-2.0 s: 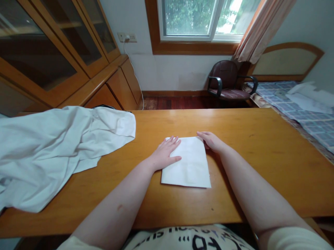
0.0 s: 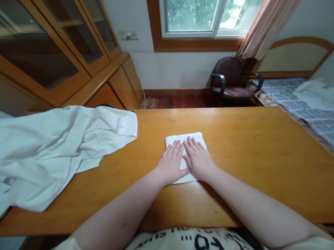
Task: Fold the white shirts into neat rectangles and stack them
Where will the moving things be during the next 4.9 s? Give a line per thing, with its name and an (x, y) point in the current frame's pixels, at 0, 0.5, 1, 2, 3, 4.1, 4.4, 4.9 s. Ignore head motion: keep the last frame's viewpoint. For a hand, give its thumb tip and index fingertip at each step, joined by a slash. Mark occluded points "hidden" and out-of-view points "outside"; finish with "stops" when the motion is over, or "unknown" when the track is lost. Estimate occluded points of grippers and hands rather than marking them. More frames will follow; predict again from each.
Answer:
folded white shirt: (186, 158) (185, 158) (186, 158) (189, 158) (228, 138) (273, 132) (279, 134) (279, 134)
left hand: (190, 170)/(184, 145) (187, 180)/(180, 148) (185, 180)/(179, 148) (167, 150)/(168, 144) (152, 141)/(159, 143) (155, 142)/(161, 145) (161, 144)/(164, 146) (132, 125)/(134, 125)
right hand: (184, 155)/(184, 143) (187, 155)/(189, 140) (187, 157)/(190, 140) (180, 168)/(182, 147) (210, 134)/(218, 124) (255, 126)/(257, 125) (249, 123)/(248, 121) (201, 130)/(204, 137)

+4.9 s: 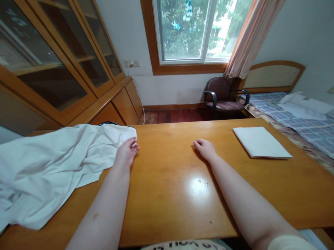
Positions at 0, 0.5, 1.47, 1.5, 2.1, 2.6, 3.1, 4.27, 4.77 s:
white long-sleeved shirt: (76, 160) (81, 157) (90, 158) (90, 158) (97, 154) (134, 158) (160, 172) (154, 150) (155, 145)
left hand: (132, 140)/(134, 139) (89, 151)/(79, 147) (136, 150)/(136, 149) (132, 147)/(132, 144) (88, 150)/(76, 151) (125, 146)/(125, 146) (155, 167)/(159, 160) (158, 169)/(162, 155) unknown
right hand: (195, 141)/(197, 148) (196, 140)/(197, 146) (196, 141)/(197, 146) (196, 141)/(197, 146) (196, 140)/(197, 146) (195, 141)/(197, 146) (186, 157)/(184, 144) (188, 150)/(186, 141) (197, 141)/(193, 141)

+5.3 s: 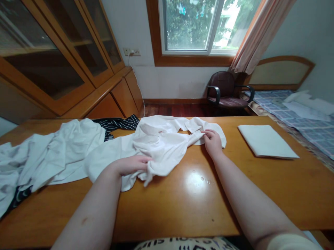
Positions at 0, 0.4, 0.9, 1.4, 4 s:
white long-sleeved shirt: (157, 148) (156, 163) (159, 163) (159, 165) (142, 141)
right hand: (205, 135)/(202, 133) (205, 137)/(204, 134) (214, 133)/(215, 129) (199, 144)/(194, 140) (213, 131)/(220, 123)

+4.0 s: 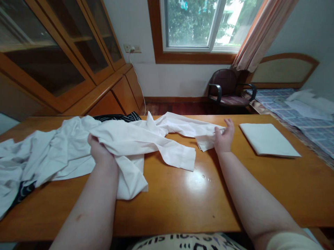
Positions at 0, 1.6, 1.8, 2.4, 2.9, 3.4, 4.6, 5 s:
white long-sleeved shirt: (144, 139) (155, 138) (158, 138) (160, 138) (156, 136) (158, 134) (161, 144) (162, 144)
left hand: (91, 131)/(105, 127) (137, 137)/(133, 123) (155, 155)/(157, 137) (144, 140)/(146, 131) (125, 134)/(122, 130) (150, 144)/(153, 144) (145, 135)/(149, 133) (150, 140)/(154, 137)
right hand: (215, 129)/(222, 121) (198, 138)/(200, 123) (196, 140)/(197, 125) (194, 143)/(196, 125) (194, 142)/(194, 130) (196, 140)/(196, 127) (195, 139)/(197, 140) (198, 135)/(197, 134)

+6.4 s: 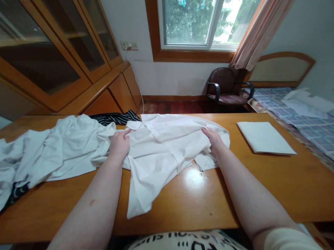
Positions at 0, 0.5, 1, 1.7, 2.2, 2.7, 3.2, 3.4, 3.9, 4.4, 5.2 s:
white long-sleeved shirt: (166, 144) (168, 144) (172, 144) (169, 135) (171, 131) (169, 132) (172, 132) (175, 131) (172, 131) stops
left hand: (129, 135)/(130, 131) (148, 146)/(144, 145) (158, 156)/(159, 140) (150, 144)/(144, 134) (150, 145)/(149, 136) (141, 144)/(139, 144) (147, 146)/(147, 139) (141, 139)/(140, 138) (136, 136)/(132, 132) (129, 134)/(127, 128) (137, 139)/(131, 130)
right hand: (202, 129)/(197, 129) (206, 130)/(208, 125) (195, 137)/(196, 135) (191, 143)/(189, 134) (205, 128)/(210, 126) (205, 129)/(205, 132) (205, 130)/(206, 130) (215, 125)/(214, 126) (195, 139)/(197, 135) (208, 126)/(207, 124) (200, 134)/(198, 132)

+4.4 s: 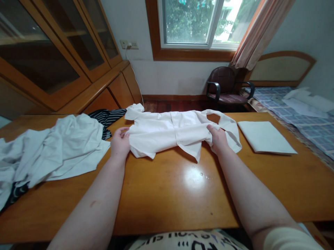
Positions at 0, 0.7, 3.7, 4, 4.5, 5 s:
white long-sleeved shirt: (173, 131) (171, 132) (174, 148) stops
left hand: (129, 133)/(127, 128) (137, 138)/(131, 129) (123, 170)/(122, 166) (147, 139)/(146, 133) unknown
right hand: (209, 125)/(207, 123) (201, 133)/(198, 132) (221, 148)/(224, 154) (222, 150)/(225, 155) (221, 147)/(227, 144) (193, 133)/(194, 123)

